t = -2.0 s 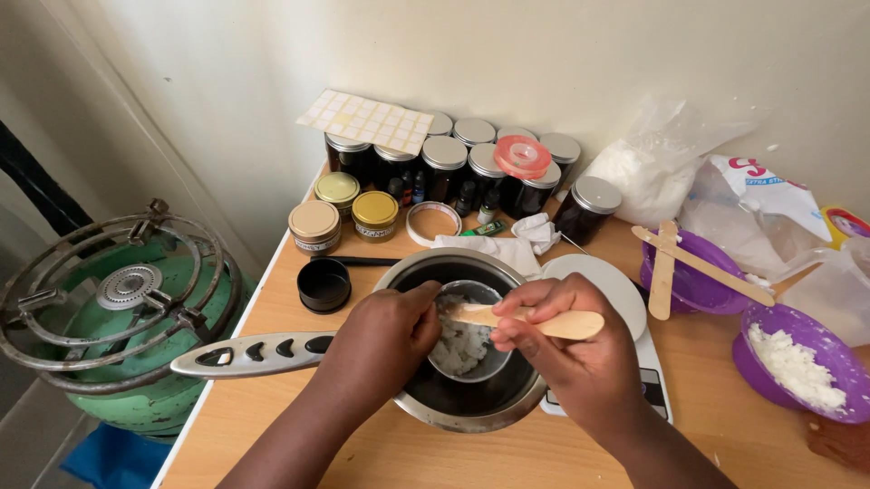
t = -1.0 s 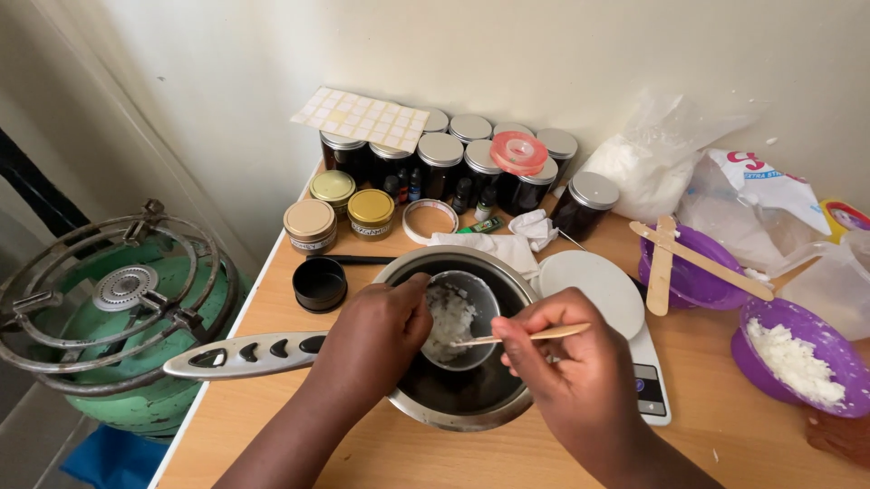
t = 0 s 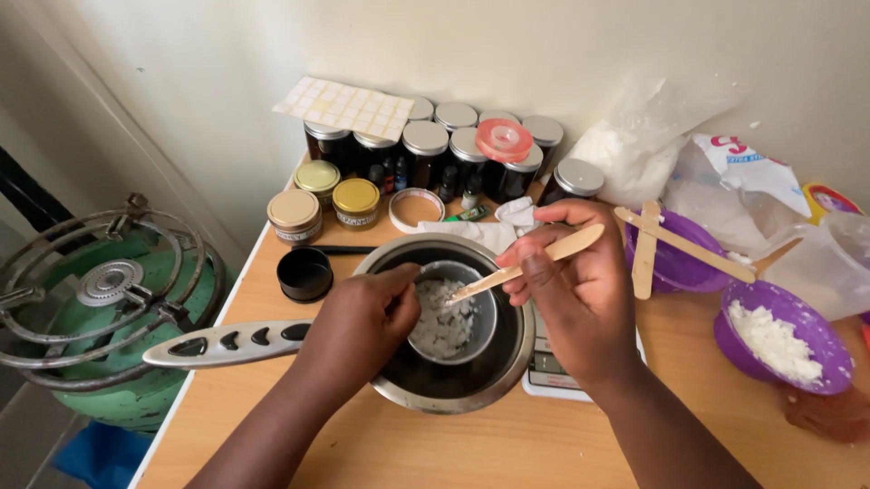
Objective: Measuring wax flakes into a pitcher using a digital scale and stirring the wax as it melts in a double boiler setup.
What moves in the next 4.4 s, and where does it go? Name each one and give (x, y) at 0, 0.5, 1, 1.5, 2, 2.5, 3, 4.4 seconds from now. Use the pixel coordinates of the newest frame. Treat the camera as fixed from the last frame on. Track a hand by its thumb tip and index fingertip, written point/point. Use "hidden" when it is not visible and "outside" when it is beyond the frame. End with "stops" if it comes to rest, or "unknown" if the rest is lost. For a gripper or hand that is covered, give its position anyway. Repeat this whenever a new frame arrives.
wooden stirring stick: (525, 265) (504, 277) (503, 280) (508, 276) (504, 274) (488, 287) (499, 300) (497, 293)
left hand: (410, 294)/(424, 272) (434, 299)/(427, 281) (416, 300)/(427, 281) (414, 300)/(428, 282) (413, 297)/(426, 277) (414, 294)/(424, 277) (408, 302)/(408, 306) (411, 281)/(410, 271)
right hand: (529, 252)/(543, 224) (523, 254)/(527, 227) (554, 242)/(522, 234) (563, 229)/(539, 237) (541, 256)/(513, 256) (502, 287)/(497, 290) (512, 295)/(508, 300) (495, 291)/(497, 295)

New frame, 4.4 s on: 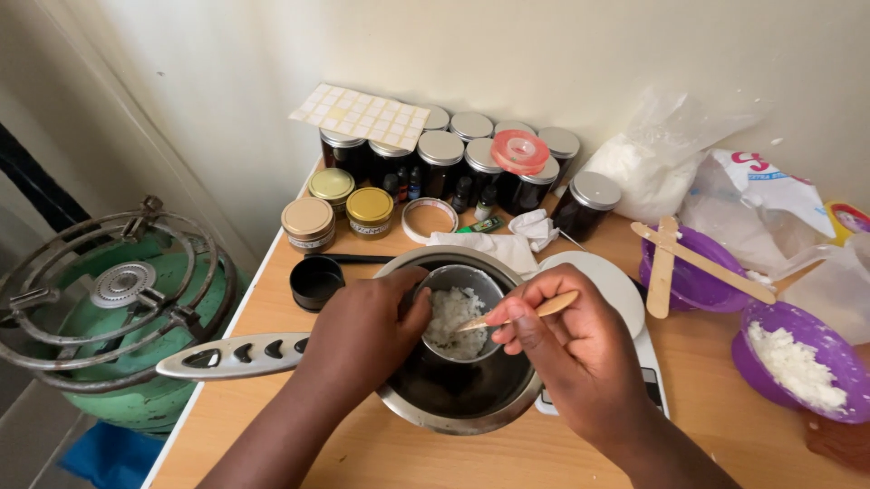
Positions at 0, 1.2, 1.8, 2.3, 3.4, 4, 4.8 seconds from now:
wooden stirring stick: (518, 312) (504, 299) (516, 314) (508, 308) (510, 314) (511, 305) (529, 310)
left hand: (426, 294)/(425, 283) (438, 286)/(420, 301) (436, 286)/(412, 302) (442, 295)/(421, 308) (433, 289)/(418, 300) (437, 293)/(422, 309) (438, 290)/(438, 289)
right hand: (517, 311)/(517, 314) (524, 301)/(512, 293) (511, 312)/(511, 317) (513, 311)/(514, 314) (508, 307)/(517, 310) (526, 299)/(525, 306) (554, 291)/(560, 298)

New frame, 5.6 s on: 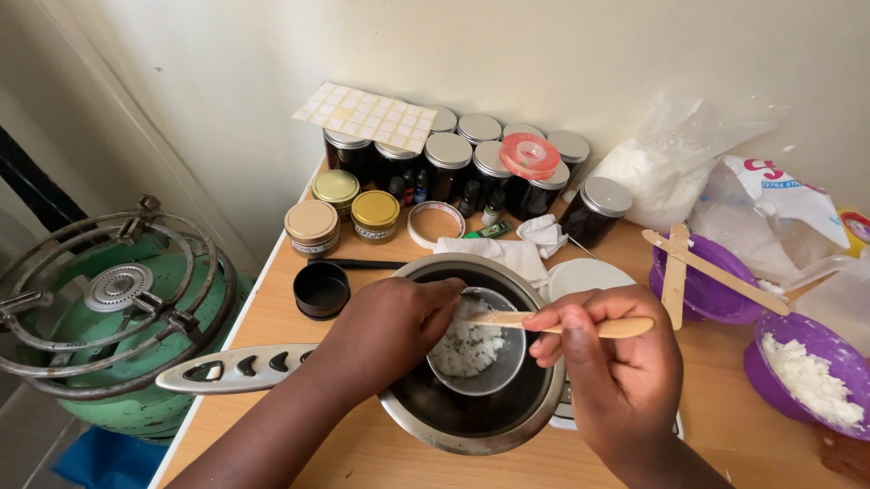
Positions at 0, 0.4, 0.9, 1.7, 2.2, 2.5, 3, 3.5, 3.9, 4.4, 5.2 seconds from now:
wooden stirring stick: (557, 323) (520, 325) (559, 323) (540, 328) (524, 324) (545, 323) (536, 341) (522, 342) (541, 332) (525, 341) (524, 332)
left hand: (453, 304)/(447, 309) (452, 306)/(457, 301) (450, 304)/(451, 306) (445, 299)/(438, 312) (447, 301)/(445, 306) (441, 299)/(452, 288) (443, 302)/(429, 317) (444, 304)/(427, 320) (444, 301)/(428, 315) (440, 300)/(426, 311) (443, 305)/(425, 319)
right hand: (576, 319)/(582, 322) (528, 323)/(529, 330) (569, 312)/(577, 319) (538, 329)/(551, 327) (536, 329)/(537, 333) (551, 318)/(557, 324) (545, 322)/(544, 334) (513, 335)/(519, 338) (546, 331)/(551, 333) (516, 337)/(525, 346) (535, 325)/(529, 334)

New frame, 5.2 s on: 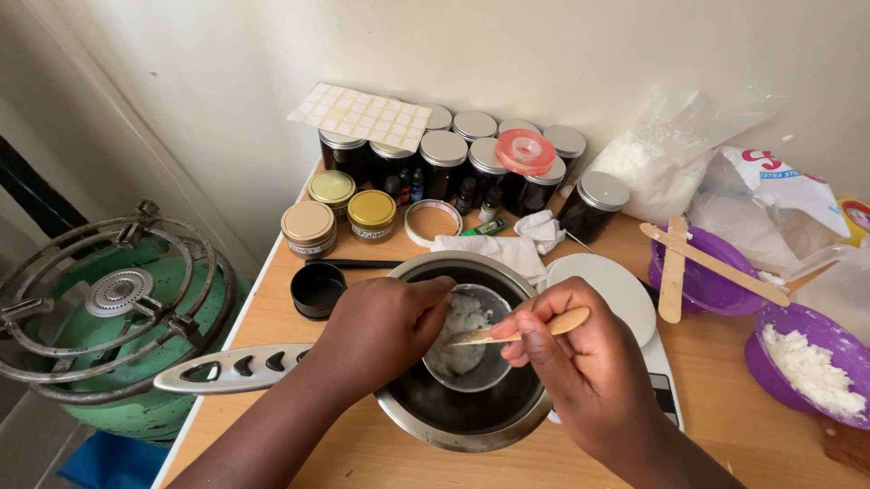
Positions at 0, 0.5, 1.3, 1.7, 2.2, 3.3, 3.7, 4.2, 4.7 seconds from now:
wooden stirring stick: (518, 329) (539, 335) (539, 318) (519, 328) (537, 341) (532, 328) (516, 284) (511, 313) (558, 311)
left hand: (439, 303)/(421, 317) (442, 300)/(430, 314) (442, 303)/(442, 313) (440, 302)/(452, 282) (441, 303)/(447, 302) (438, 300)/(432, 310) (444, 296)/(429, 312) (443, 302)/(454, 284) (441, 301)/(448, 297)
right hand: (528, 322)/(523, 331) (559, 316)/(564, 320) (553, 315)/(561, 317) (523, 326)/(530, 332) (551, 330)/(557, 337) (537, 327)/(541, 326) (508, 281)/(512, 274) (529, 300)/(508, 299) (563, 305)/(554, 272)

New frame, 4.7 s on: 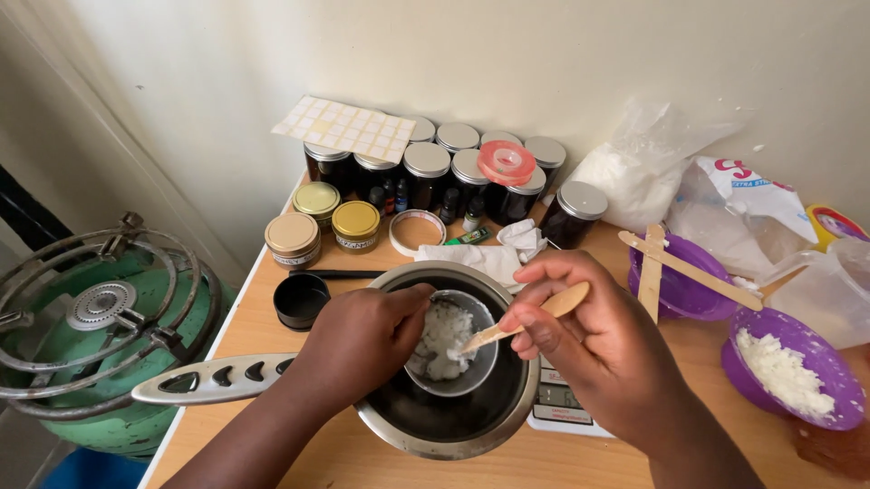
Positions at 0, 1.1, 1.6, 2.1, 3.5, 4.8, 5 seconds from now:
wooden stirring stick: (525, 319) (487, 341) (501, 312) (479, 316) (506, 323) (487, 329) (512, 319)
left hand: (418, 311)/(427, 306) (410, 310)/(399, 324) (411, 306)/(414, 314) (415, 306)/(416, 315) (409, 306)/(421, 295) (414, 308)/(427, 291) (414, 308)/(427, 289)
right hand: (528, 314)/(522, 281) (477, 326)/(493, 341) (499, 303)/(506, 311) (480, 317)/(481, 316) (525, 309)/(533, 311) (481, 321)/(493, 333) (514, 304)/(521, 316)

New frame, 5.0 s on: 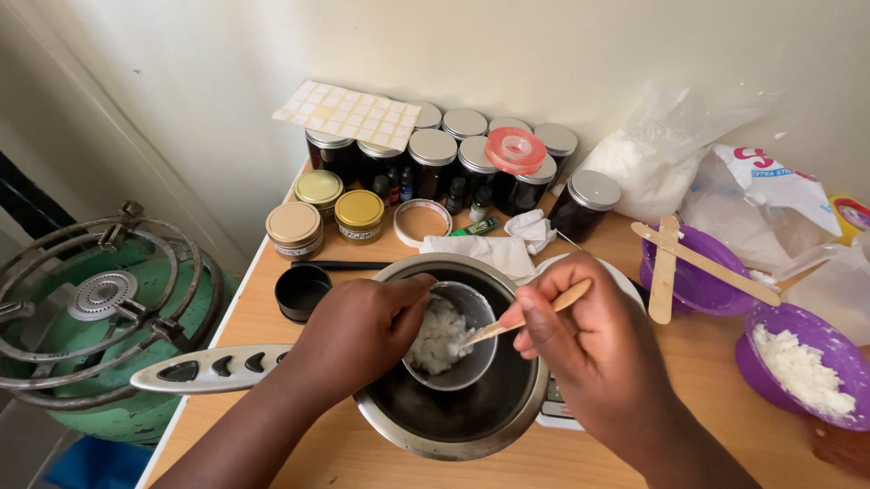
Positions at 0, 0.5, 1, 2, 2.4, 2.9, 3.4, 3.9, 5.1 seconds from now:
wooden stirring stick: (525, 315) (500, 324) (490, 319) (500, 320) (488, 317) (523, 326) (503, 332) (492, 316) (489, 338)
left hand: (420, 302)/(433, 282) (419, 299)/(431, 283) (422, 305)/(438, 293) (423, 302)/(441, 285) (423, 305)/(442, 289) (420, 304)/(439, 285) (422, 300)/(434, 289) (424, 306)/(440, 289) (425, 310)/(419, 324)
right hand: (527, 300)/(534, 312) (487, 324)/(500, 321) (495, 318)/(493, 323) (489, 318)/(500, 314) (497, 309)/(492, 318) (518, 320)/(527, 324) (489, 328)/(504, 328) (502, 311)/(502, 317) (476, 328)/(494, 337)

